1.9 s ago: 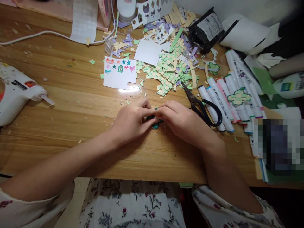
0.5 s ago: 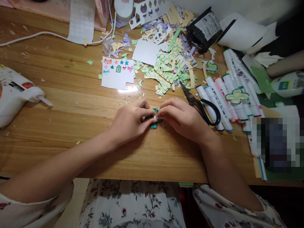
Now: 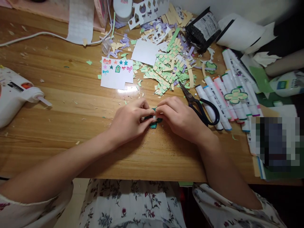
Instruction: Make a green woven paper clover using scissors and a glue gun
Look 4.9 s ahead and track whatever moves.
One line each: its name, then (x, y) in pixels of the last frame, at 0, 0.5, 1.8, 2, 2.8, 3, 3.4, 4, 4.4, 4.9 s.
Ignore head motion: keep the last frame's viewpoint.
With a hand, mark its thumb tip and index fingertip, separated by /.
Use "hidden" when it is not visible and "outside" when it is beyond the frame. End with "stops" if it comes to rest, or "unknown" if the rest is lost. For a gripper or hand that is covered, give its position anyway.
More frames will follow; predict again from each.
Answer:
light green woven paper clover: (236, 96) (236, 96) (236, 96) (223, 99) (170, 112) (159, 120) (156, 122) (161, 114) (159, 116) (155, 118)
left hand: (155, 119)/(156, 117) (154, 119)/(156, 117) (113, 80)/(115, 82) (117, 80)/(117, 74) (155, 108)/(155, 113) (159, 113)/(155, 120) (155, 115)/(150, 122) (159, 120)/(155, 106) (157, 128)/(156, 106) (152, 125)/(154, 111)
right hand: (159, 115)/(157, 117) (177, 100)/(171, 101) (179, 95)/(178, 101) (238, 80)/(233, 78) (175, 104)/(170, 104) (163, 111)/(159, 113) (174, 101)/(173, 108) (167, 107)/(168, 102) (164, 110)/(164, 104) (160, 113)/(160, 111)

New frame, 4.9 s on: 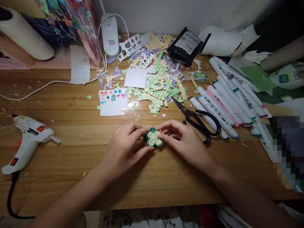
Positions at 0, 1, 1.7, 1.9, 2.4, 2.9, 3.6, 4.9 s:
light green woven paper clover: (154, 139) (153, 137) (154, 136) (154, 137) (155, 138) (155, 140) (156, 146) (156, 146)
white paper with colorful drawings: (113, 101) (113, 101) (113, 101) (113, 101) (113, 101) (113, 101) (112, 102) (136, 154)
black scissors: (195, 118) (195, 118) (195, 118) (195, 118) (195, 118) (195, 118) (195, 118) (217, 132)
left hand: (152, 148)/(152, 132) (151, 146)/(152, 130) (152, 145)/(152, 130) (152, 145)/(152, 130) (152, 145)/(152, 130) (152, 146)/(152, 131) (121, 112)/(114, 102) (130, 137)/(126, 140)
right hand: (157, 135)/(157, 131) (160, 136)/(157, 132) (161, 143)/(155, 140) (160, 143)/(155, 140) (161, 143)/(153, 141) (161, 142)/(152, 138) (171, 124)/(170, 122) (189, 140)/(195, 142)

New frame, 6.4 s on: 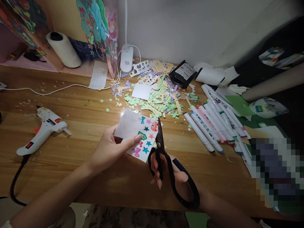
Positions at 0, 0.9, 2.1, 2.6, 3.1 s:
white paper with colorful drawings: (137, 134) (131, 133) (149, 143) (150, 144) (137, 141)
black scissors: (164, 160) hidden (173, 166) (175, 165) (168, 160)
left hand: (143, 138)/(138, 136) (132, 141)/(129, 134) (146, 141)/(146, 154) (148, 144)/(148, 156) (135, 134)/(133, 146)

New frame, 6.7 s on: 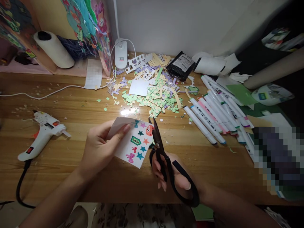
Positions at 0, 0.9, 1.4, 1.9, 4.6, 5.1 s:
white paper with colorful drawings: (131, 141) (114, 138) (120, 139) (126, 139) (138, 124) (137, 123)
black scissors: (163, 158) (158, 164) (252, 146) (280, 136) (167, 158) (166, 156)
left hand: (129, 127)/(128, 132) (119, 124)/(114, 125) unknown
right hand: (186, 183)/(158, 170) (175, 194)/(161, 177) (244, 146)/(234, 142) (264, 132)/(258, 135) (186, 161)/(159, 177) (193, 166)/(161, 178)

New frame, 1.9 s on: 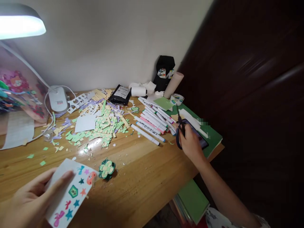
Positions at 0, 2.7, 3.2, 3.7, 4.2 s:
white paper with colorful drawings: (70, 192) (84, 166) stops
black scissors: (181, 128) (115, 186) (113, 186) (115, 184) (115, 184)
left hand: (81, 171)/(77, 174) (75, 180)/(74, 191) (74, 179)/(71, 191) stops
right hand: (174, 129)/(175, 130) (123, 182)/(115, 211) (123, 184)/(116, 211) (124, 184)/(119, 209) (126, 183)/(121, 208)

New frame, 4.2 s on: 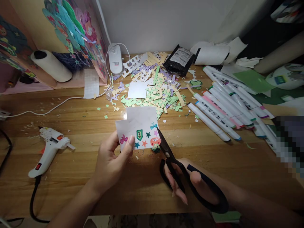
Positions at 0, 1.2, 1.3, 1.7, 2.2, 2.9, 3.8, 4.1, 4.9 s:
white paper with colorful drawings: (138, 129) (139, 133) (139, 133) (141, 135) (141, 134) (144, 139) hidden hidden hidden
black scissors: (173, 163) (172, 175) (172, 175) (172, 177) (171, 177) (171, 183) (167, 179) stops
left hand: (132, 138)/(129, 149) (128, 134)/(128, 139) (128, 134)/(129, 138) (132, 136)/(131, 142) (131, 136)/(130, 141) (134, 136)/(135, 141) unknown
right hand: (201, 175)/(174, 187) (187, 201)/(182, 195) (189, 198)/(181, 194) (195, 196)/(178, 198) (196, 196)/(178, 199) (189, 205)/(183, 201) (177, 216)/(160, 194) unknown

